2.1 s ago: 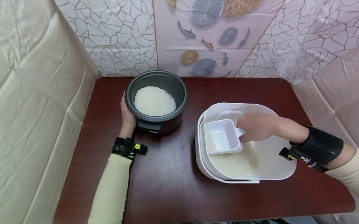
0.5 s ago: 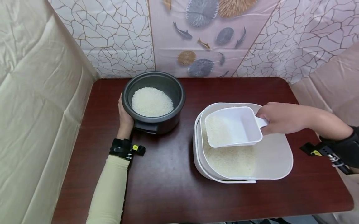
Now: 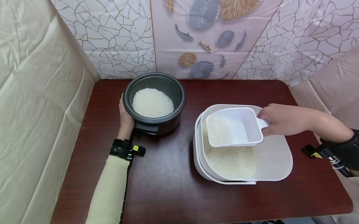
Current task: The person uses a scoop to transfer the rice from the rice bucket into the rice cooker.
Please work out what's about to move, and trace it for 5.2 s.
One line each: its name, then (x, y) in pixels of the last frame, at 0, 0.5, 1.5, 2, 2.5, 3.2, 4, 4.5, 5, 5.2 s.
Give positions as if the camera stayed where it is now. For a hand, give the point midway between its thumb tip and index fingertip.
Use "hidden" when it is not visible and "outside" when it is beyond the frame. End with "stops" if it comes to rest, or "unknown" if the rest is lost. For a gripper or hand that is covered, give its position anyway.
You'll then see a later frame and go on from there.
white plastic scoop: (237, 127) (236, 122) (206, 93) (184, 80) (182, 79) (186, 82) (184, 79) (177, 79) stops
right hand: (258, 134) (258, 130) (235, 104) (213, 87) (208, 83) (209, 83) (206, 75) (202, 72) (200, 73) (203, 75)

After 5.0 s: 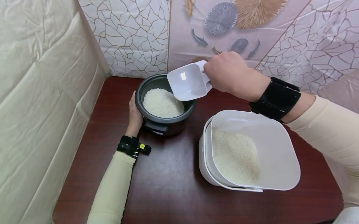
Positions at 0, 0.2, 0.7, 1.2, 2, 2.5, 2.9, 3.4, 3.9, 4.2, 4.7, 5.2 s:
white plastic scoop: (189, 82) (191, 80) (200, 79) (224, 85) (262, 122) (252, 137) (239, 140) (237, 141) (235, 143) (233, 148) (233, 149) (233, 152)
right hand: (215, 77) (217, 80) (228, 85) (251, 96) (293, 139) (278, 135) (261, 135) (256, 135) (250, 136) (245, 139) stops

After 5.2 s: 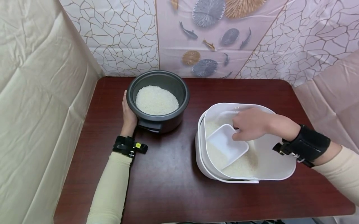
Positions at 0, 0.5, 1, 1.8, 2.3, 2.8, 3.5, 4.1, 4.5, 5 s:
white plastic scoop: (227, 146) (230, 144) (235, 136) (241, 125) (242, 112) (227, 90) (190, 76) (183, 80) (185, 80) (188, 79)
right hand: (242, 132) (246, 132) (254, 125) (264, 119) (265, 109) (252, 89) (213, 74) (203, 77) (204, 76) (205, 73)

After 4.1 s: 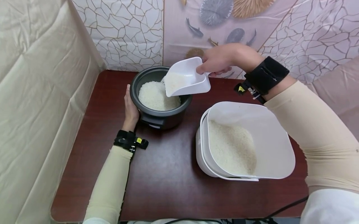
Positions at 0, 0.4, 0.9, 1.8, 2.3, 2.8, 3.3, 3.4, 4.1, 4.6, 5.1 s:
white plastic scoop: (188, 77) (191, 77) (194, 76) (179, 74) (177, 73) (184, 73) (198, 77) (202, 77) (242, 98) (255, 115) (251, 122)
right hand: (208, 75) (210, 75) (211, 71) (202, 67) (202, 68) (213, 71) (229, 76) (233, 78) (266, 104) (278, 119) (274, 124)

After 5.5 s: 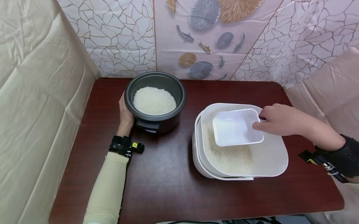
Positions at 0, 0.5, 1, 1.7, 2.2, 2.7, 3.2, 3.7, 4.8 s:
white plastic scoop: (240, 128) (235, 131) (236, 129) (231, 129) (224, 131) (220, 133) stops
right hand: (264, 125) (256, 128) (257, 125) (248, 126) (241, 128) (237, 129) (237, 129) (235, 130) (240, 131)

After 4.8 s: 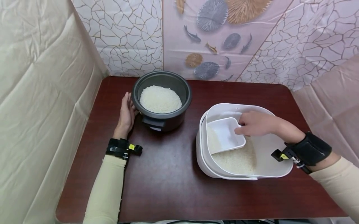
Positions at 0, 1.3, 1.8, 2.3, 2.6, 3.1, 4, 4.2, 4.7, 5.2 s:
white plastic scoop: (226, 135) (238, 126) (239, 125) (241, 123) (243, 122) (244, 119) (232, 100) (220, 91) (199, 80) (190, 81)
right hand: (245, 132) (262, 124) (263, 123) (265, 122) (267, 122) (268, 120) (255, 103) (244, 94) (223, 83) (213, 81)

